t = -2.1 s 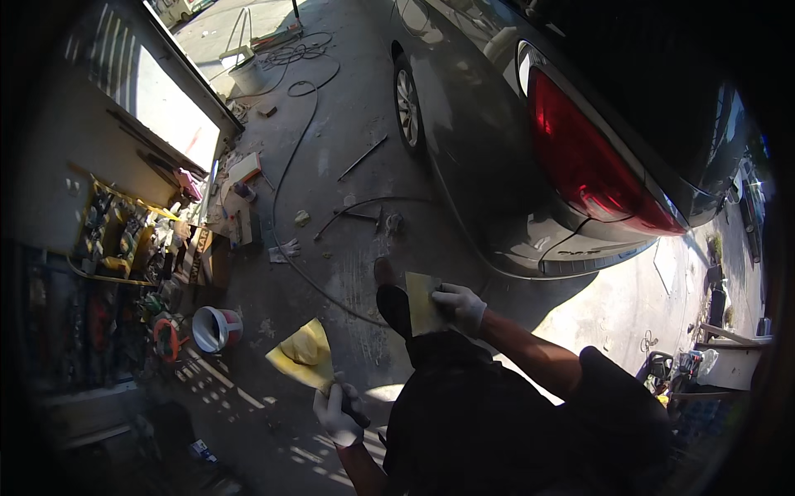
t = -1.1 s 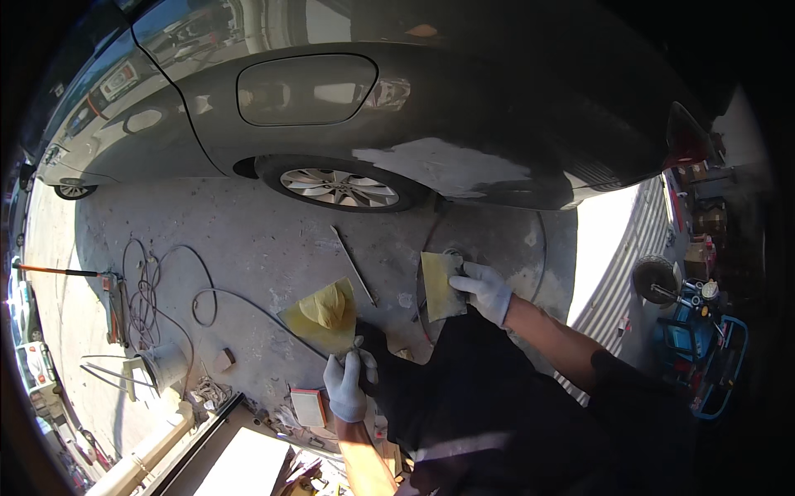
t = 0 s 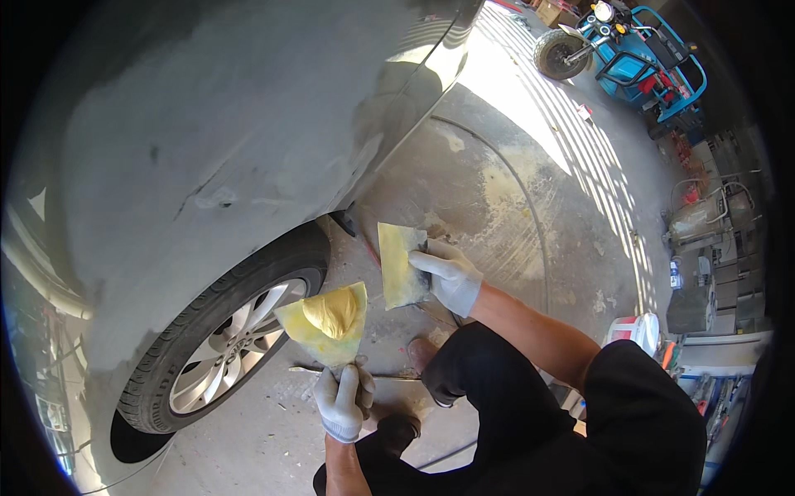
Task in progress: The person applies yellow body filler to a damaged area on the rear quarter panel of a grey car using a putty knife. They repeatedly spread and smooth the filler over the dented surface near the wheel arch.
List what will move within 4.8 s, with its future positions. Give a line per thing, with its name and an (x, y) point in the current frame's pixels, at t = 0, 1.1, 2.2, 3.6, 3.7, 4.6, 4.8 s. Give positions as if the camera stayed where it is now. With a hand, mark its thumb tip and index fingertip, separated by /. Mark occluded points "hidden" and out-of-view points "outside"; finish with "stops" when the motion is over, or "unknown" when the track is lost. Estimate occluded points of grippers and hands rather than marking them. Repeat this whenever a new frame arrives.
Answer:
triangular putty knife with handle: (329, 332) (329, 331) (346, 306) (350, 310) stops
flat rectangular filler spreader: (402, 265) (370, 301) outside (385, 88) (382, 38) (351, 89) (347, 114)
left hand: (348, 366)/(361, 361) (342, 356)/(355, 366) (352, 328)/(357, 334) (355, 335)/(360, 341) stops
right hand: (412, 257)/(400, 249) (382, 323)/(367, 328) (432, 7)/outside (407, 104)/(387, 89) (421, 61)/(403, 41) (361, 115)/(343, 91) (354, 144)/(336, 121)

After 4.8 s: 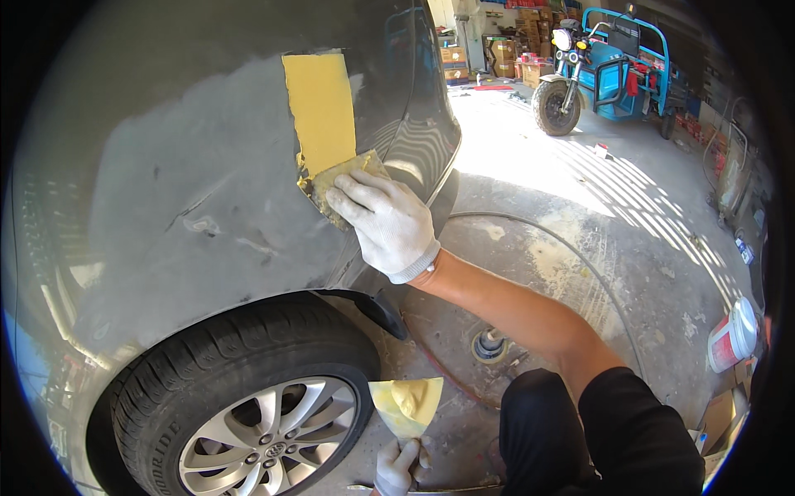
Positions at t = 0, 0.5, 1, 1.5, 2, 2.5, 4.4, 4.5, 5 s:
triangular putty knife with handle: (406, 412) (401, 410) (401, 411) (386, 409) (388, 409) (388, 412) (351, 418) (337, 414) (362, 408)
flat rectangular filler spreader: (342, 186) (339, 121) (327, 121) (337, 237) (328, 36) (332, 151) (401, 396) (401, 376) (264, 65)
left hand: (413, 440)/(422, 447) (409, 436)/(418, 449) (408, 439)/(418, 445) (395, 437)/(407, 440) (397, 439)/(408, 441) (396, 440)/(406, 446) (361, 445)/(381, 447) (351, 443)/(373, 445) (372, 435)/(385, 445)
right hand: (358, 215)/(332, 192) (372, 139)/(343, 124) (354, 142)/(323, 118) (367, 256)/(335, 239) (358, 52)/(340, 35) (357, 167)/(341, 149) (422, 407)/(403, 413) (428, 383)/(404, 391) (312, 65)/(282, 54)

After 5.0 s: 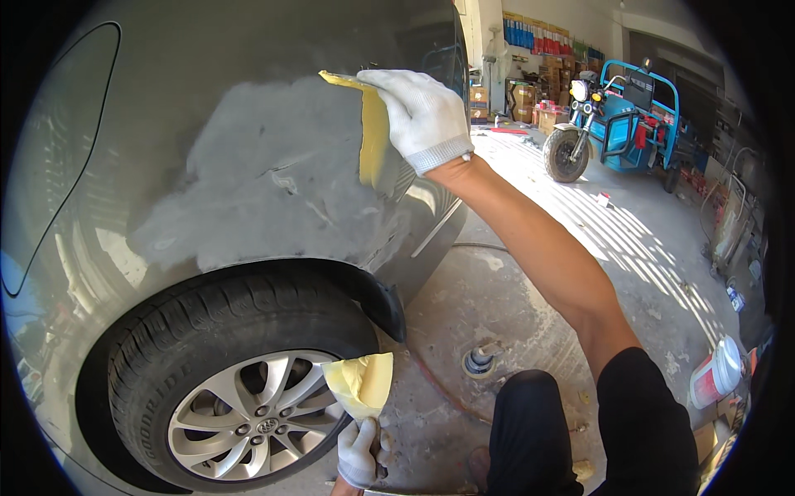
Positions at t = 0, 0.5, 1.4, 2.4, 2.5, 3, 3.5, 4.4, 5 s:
flat rectangular filler spreader: (352, 82) (354, 109) (365, 235) (350, 114) (352, 130) (354, 213) (376, 279) (410, 337) (396, 381)
left hand: (368, 417)/(378, 429) (372, 419)/(382, 430) (373, 418)/(387, 425) (377, 419)/(385, 433) (378, 418)/(385, 435) (379, 419)/(388, 431) (369, 416)/(387, 424) (363, 419)/(379, 423) (368, 422)/(352, 397)
right hand: (386, 91)/(367, 77) (377, 124)/(354, 109) (383, 259)/(357, 239) (373, 133)/(349, 113) (374, 150)/(349, 130) (369, 238)/(346, 217) (405, 286)/(387, 272) (428, 337)/(419, 330) (400, 358)/(391, 361)

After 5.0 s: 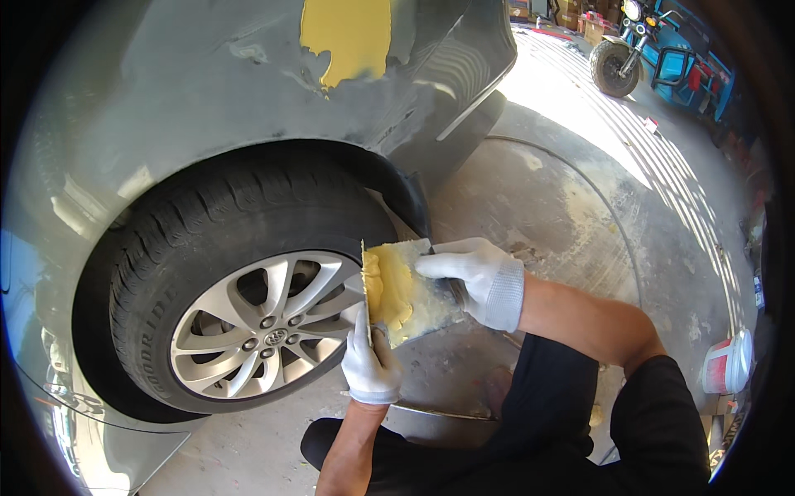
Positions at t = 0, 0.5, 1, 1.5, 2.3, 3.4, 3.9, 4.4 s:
triangular putty knife with handle: (368, 304) (372, 311) (403, 266) (419, 311) stops
flat rectangular filler spreader: (410, 291) (429, 179) outside outside outside outside outside outside
left hand: (378, 335)/(361, 306) (383, 344)/(374, 324) (418, 312)/(424, 315) (420, 349)/(419, 355) (414, 351)/(423, 347) (413, 353)/(424, 350) (414, 350)/(423, 351) (413, 354)/(420, 357)
right hand: (417, 264)/(407, 265) (451, 164)/(435, 170) outside outside (267, 6)/outside outside outside (236, 19)/outside

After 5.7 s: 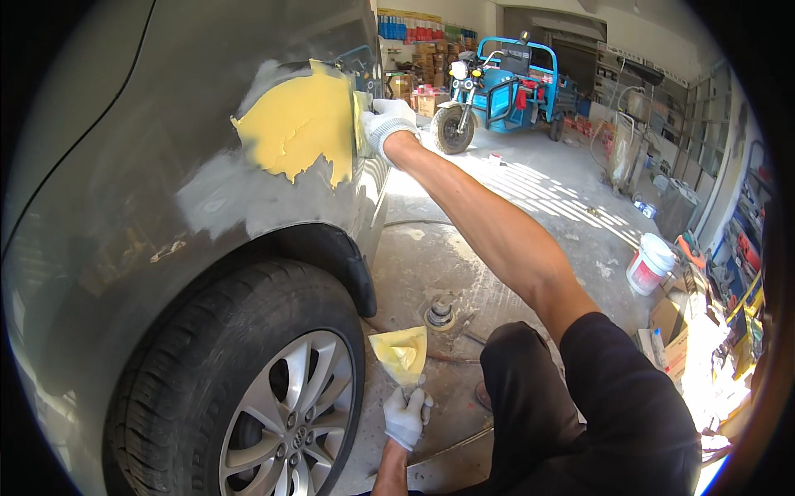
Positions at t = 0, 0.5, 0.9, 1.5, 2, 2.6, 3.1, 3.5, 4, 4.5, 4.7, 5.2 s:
triangular putty knife with handle: (401, 358) (404, 357) (403, 358) (390, 365) (386, 346) (374, 352) (395, 335) (360, 346) (348, 360) (348, 369) (349, 380) (389, 361)
flat rectangular filler spreader: (363, 123) (326, 134) (271, 143) (275, 283) (410, 264) (401, 300) (429, 266) (392, 299) (402, 333) (410, 323) (392, 273) (402, 311)
left hand: (419, 389)/(425, 383) (422, 388)/(427, 383) (422, 391)/(427, 383) (410, 390)/(416, 383) (388, 374)/(415, 379) (384, 376)/(406, 386) (403, 362)/(431, 371) (381, 374)/(409, 376) (386, 375)/(373, 360) (388, 391)/(351, 372) (386, 389)/(377, 388) (389, 377)/(416, 388)
right hand: (364, 113)/(367, 113) (327, 131)/(330, 129) (284, 174)/(279, 138) (319, 290)/(286, 266) (428, 268)/(413, 253) (431, 290)/(407, 294) (440, 263)/(421, 264) (408, 288)/(394, 286) (402, 315)/(391, 327) (411, 304)/(402, 315) (409, 266)/(410, 275) (427, 295)/(405, 297)

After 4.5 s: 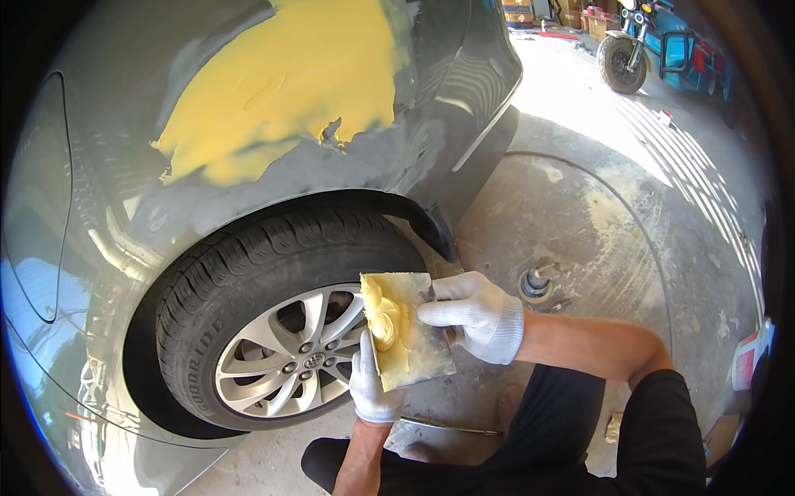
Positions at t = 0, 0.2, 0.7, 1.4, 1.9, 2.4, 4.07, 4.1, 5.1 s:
triangular putty knife with handle: (371, 325) (368, 335) (397, 343) (364, 316) (364, 321) (338, 319) (374, 322) stops
flat rectangular filler spreader: (407, 329) (398, 269) (402, 312) (426, 283) (408, 297) (400, 185) (363, 98) (365, 96) (409, 57)
left hand: (403, 360)/(369, 330) (397, 359)/(392, 353) (381, 361)/(411, 380) (371, 347)/(394, 352) (384, 353)/(393, 365) (352, 353)/(375, 357) (381, 352)/(402, 361) stops
right hand: (420, 308)/(408, 313) (422, 268)/(427, 274) (451, 302)/(406, 301) (437, 276)/(443, 276) (415, 291)/(433, 291) (424, 189)/(442, 184) (375, 88)/(388, 78) (375, 87)/(388, 77) (415, 48)/(429, 45)

